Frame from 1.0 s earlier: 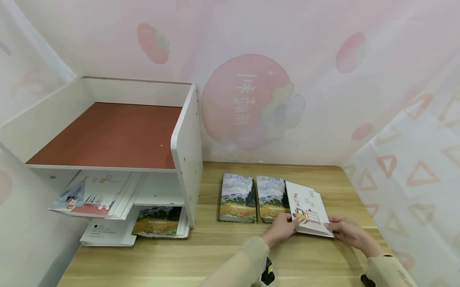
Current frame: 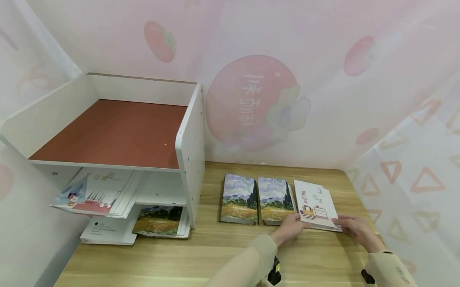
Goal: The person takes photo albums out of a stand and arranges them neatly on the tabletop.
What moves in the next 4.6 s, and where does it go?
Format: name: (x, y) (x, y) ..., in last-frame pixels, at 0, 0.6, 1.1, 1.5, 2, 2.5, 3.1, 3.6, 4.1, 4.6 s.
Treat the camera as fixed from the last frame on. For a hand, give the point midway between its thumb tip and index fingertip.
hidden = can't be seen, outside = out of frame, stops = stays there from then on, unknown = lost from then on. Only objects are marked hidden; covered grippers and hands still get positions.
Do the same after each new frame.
left hand: (302, 225) (304, 229) (284, 228) (243, 228) (194, 224) (154, 222) (108, 213) (64, 199) (61, 192) unknown
right hand: (328, 218) (326, 219) (320, 221) (293, 229) (256, 228) (223, 226) (208, 217) (175, 209) (136, 208) (127, 202)

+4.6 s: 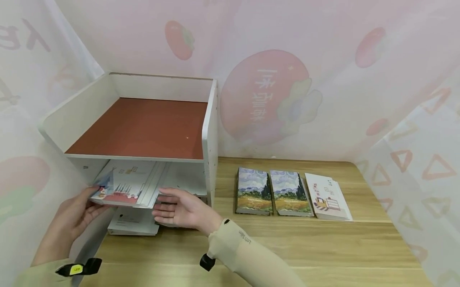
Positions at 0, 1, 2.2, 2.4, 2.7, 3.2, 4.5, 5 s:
white album stack with blue and pink cover: (130, 182) (132, 181) (134, 184) (135, 185) (140, 185) (140, 188) (139, 195) (139, 195)
right hand: (153, 193) (144, 197) (146, 203) (148, 205) (150, 207) (153, 210) (153, 214) (154, 213)

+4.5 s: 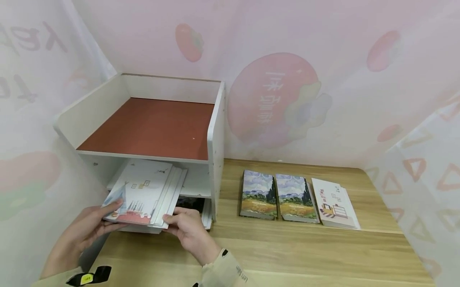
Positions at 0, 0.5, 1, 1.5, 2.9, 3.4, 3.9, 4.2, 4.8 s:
white album stack with blue and pink cover: (144, 194) (145, 194) (144, 194) (149, 210) (178, 233) (208, 236) (232, 237) (243, 236) (258, 236)
left hand: (116, 204) (117, 204) (116, 205) (122, 223) (151, 247) (185, 250) (212, 252) (225, 251) (240, 249)
right hand: (157, 213) (159, 212) (158, 215) (164, 231) (198, 254) (234, 253) (261, 249) (268, 249) (280, 252)

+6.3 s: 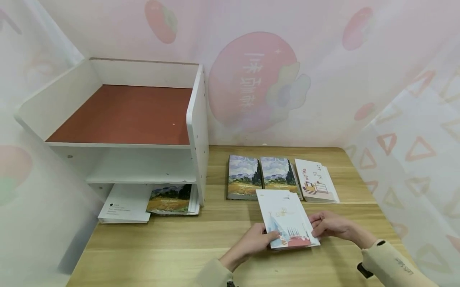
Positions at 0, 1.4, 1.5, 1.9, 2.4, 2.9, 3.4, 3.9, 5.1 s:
white album stack with blue and pink cover: (286, 218) (322, 226) (323, 226) (325, 226) (325, 224) (324, 225) (327, 225) (332, 225) (331, 225)
left hand: (273, 234) (308, 241) (309, 241) (308, 242) (309, 240) (307, 239) (309, 239) (312, 238) (305, 239)
right hand: (303, 232) (338, 238) (339, 237) (342, 237) (342, 233) (342, 233) (344, 233) (350, 233) (351, 234)

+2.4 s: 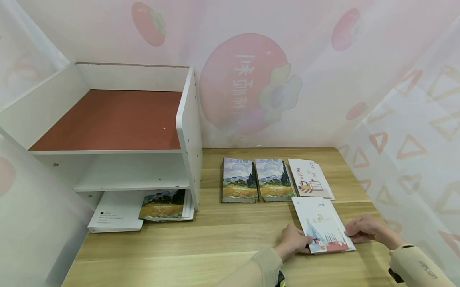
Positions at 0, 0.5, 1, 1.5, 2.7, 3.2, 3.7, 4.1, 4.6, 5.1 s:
left hand: (305, 240) (303, 240) (305, 240) (309, 238) (302, 240) (303, 240) (302, 239) (302, 240) (306, 236) (293, 227)
right hand: (338, 233) (338, 233) (341, 232) (346, 232) (347, 233) (347, 232) (347, 232) (346, 232) (344, 229) (340, 216)

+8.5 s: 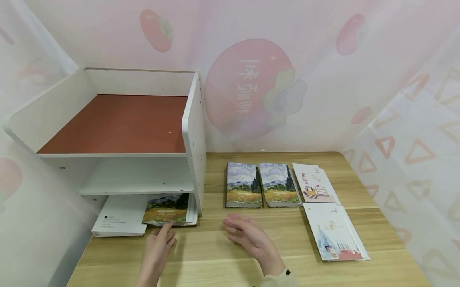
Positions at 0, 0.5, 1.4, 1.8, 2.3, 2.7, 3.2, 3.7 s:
left hand: (161, 223) (151, 220) (144, 220) (144, 221) (146, 222) (148, 218) stops
right hand: (222, 217) (212, 216) (192, 217) (193, 217) (187, 217) stops

